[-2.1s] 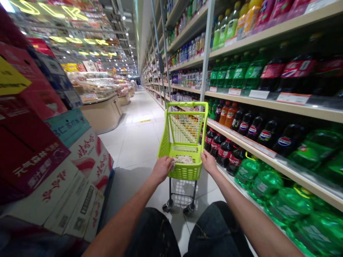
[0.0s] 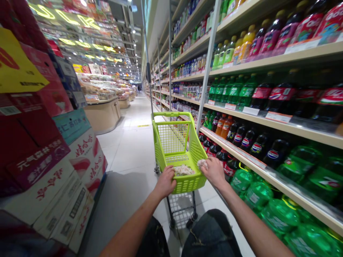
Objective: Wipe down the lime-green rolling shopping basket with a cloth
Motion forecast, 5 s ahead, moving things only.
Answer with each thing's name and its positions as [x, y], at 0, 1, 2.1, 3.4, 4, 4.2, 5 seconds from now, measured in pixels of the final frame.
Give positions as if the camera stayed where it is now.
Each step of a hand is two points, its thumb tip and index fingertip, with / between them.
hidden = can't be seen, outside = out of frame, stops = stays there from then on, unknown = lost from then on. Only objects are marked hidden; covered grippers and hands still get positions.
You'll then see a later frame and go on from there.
off-white wiping cloth: [202, 164] [185, 174] [182, 175] [187, 174] [188, 177] [206, 165] [184, 176]
left hand: [173, 180]/[176, 181] [163, 177]/[169, 173] [164, 179]/[171, 169] [166, 178]/[171, 168] [169, 179]/[174, 168] [169, 180]/[174, 168] [175, 179]/[178, 168]
right hand: [203, 166]/[202, 163] [191, 178]/[184, 171] [188, 178]/[180, 169] [194, 177]/[187, 168] [194, 179]/[187, 170] [209, 170]/[207, 162] [190, 180]/[182, 173]

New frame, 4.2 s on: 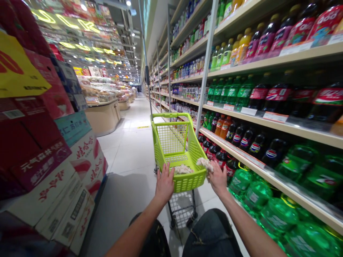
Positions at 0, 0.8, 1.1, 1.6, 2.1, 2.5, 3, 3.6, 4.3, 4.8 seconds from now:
lime-green rolling shopping basket: [177, 153] [179, 152] [178, 152] [181, 152] [182, 156] [182, 161] [181, 164] stops
off-white wiping cloth: [205, 165] [183, 176] [190, 174] [205, 169] [224, 170] [196, 162] [185, 162] [176, 159] [151, 155] [150, 156]
left hand: [169, 180]/[174, 169] [175, 180]/[178, 169] [177, 176]/[176, 172] [197, 181]/[193, 176] [183, 164]/[183, 155] [187, 169]/[187, 160] [174, 162]/[174, 158] [163, 159]/[165, 154] [144, 151]/[145, 143] [146, 150]/[146, 142]
right hand: [209, 170]/[206, 162] [190, 180]/[182, 173] [195, 178]/[189, 170] [210, 172]/[205, 164] [226, 173]/[224, 167] [196, 163]/[195, 161] [187, 164]/[184, 160] [178, 162]/[174, 156] [154, 156]/[149, 148] [150, 156]/[147, 147]

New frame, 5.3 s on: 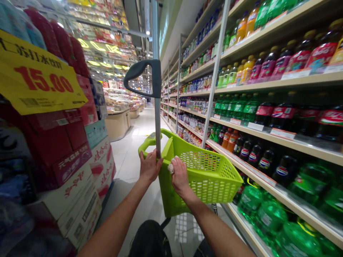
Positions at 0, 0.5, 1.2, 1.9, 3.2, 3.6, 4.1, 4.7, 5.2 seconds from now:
lime-green rolling shopping basket: [192, 173] [191, 173] [189, 172] [188, 171] [195, 171] [195, 171] [191, 166] [187, 166] [186, 166]
off-white wiping cloth: [171, 168] [188, 172] [197, 173] [208, 173] [176, 169] [167, 164] [174, 164] [185, 185] [197, 187]
left hand: [161, 158]/[159, 150] [161, 157]/[158, 150] [160, 155]/[157, 151] [174, 170]/[178, 160] [178, 176]/[179, 175] [160, 168]/[164, 156] [162, 165]/[168, 159] [176, 170]/[180, 165] [183, 181]/[190, 171]
right hand: [174, 170]/[171, 161] [192, 174]/[188, 167] [203, 178]/[196, 170] [215, 181]/[209, 172] [174, 182]/[177, 165] [173, 170]/[167, 161] [178, 175]/[172, 167] [189, 193]/[180, 186] [200, 196]/[192, 186]

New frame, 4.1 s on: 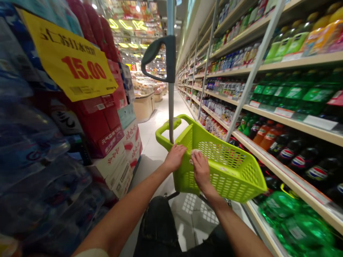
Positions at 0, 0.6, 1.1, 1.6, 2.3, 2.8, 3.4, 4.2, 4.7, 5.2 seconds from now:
lime-green rolling shopping basket: [212, 161] [208, 159] [206, 158] [205, 155] [202, 156] [202, 157] [201, 154] [204, 155] [205, 157] [206, 158]
off-white wiping cloth: [194, 156] [203, 177] [216, 181] [224, 176] [246, 198] [249, 196] [231, 173] [208, 164] [197, 164] [185, 164]
left hand: [182, 154]/[187, 149] [195, 161]/[199, 156] [201, 173]/[210, 164] [206, 179]/[215, 171] [224, 194]/[234, 185] [220, 191]/[230, 182] [209, 185]/[217, 175] [192, 177]/[196, 164] [182, 175]/[185, 162] [172, 172]/[174, 160]
right hand: [197, 167]/[191, 158] [206, 184]/[198, 176] [218, 191]/[211, 179] [227, 190]/[220, 177] [247, 207]/[241, 192] [249, 207]/[245, 191] [231, 189]/[226, 176] [209, 179]/[203, 169] [198, 176]/[191, 168] [185, 170]/[179, 164]

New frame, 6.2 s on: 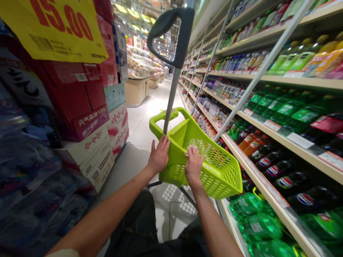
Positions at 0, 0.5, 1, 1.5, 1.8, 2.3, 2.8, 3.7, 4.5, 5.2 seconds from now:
lime-green rolling shopping basket: [196, 156] [195, 155] [192, 152] [192, 151] [191, 151] [192, 150] [192, 151] [194, 151] stops
off-white wiping cloth: [191, 151] [199, 159] [216, 170] [234, 179] [224, 176] [221, 174] [227, 175] [213, 168] [198, 155] [196, 152]
left hand: [167, 155]/[170, 141] [184, 160]/[188, 151] [196, 171]/[201, 161] [195, 174]/[201, 161] stops
right hand: [188, 157]/[185, 147] [200, 166]/[197, 156] [218, 180]/[215, 167] [232, 188]/[231, 176] [223, 187]/[222, 174] [221, 185]/[219, 173] [222, 184]/[222, 171] [209, 176]/[208, 164] [198, 165]/[196, 153] [197, 159]/[195, 149]

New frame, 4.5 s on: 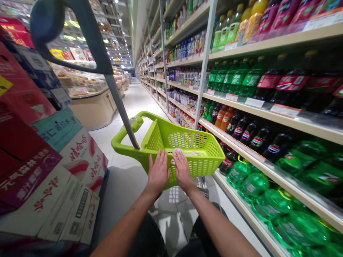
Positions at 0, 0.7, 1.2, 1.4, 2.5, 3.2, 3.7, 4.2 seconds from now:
lime-green rolling shopping basket: [173, 151] [172, 152] [174, 153] [175, 153] [179, 147] [175, 144] [172, 144] [165, 144]
off-white wiping cloth: [176, 154] [174, 153] [159, 151] [154, 153] [172, 172] [156, 126] [161, 148] [169, 147]
left hand: [167, 167]/[166, 153] [136, 160]/[128, 146] [133, 165]/[137, 149] [135, 163]/[142, 148] [148, 163]/[155, 148] [149, 157]/[153, 147] [150, 155]/[148, 145] [159, 159]/[156, 147]
right hand: [180, 164]/[174, 153] [177, 159]/[172, 150] [162, 158]/[155, 148] [155, 167]/[148, 158] [173, 180]/[166, 172] [157, 144]/[147, 135] [164, 155]/[155, 146] [176, 153]/[169, 143]

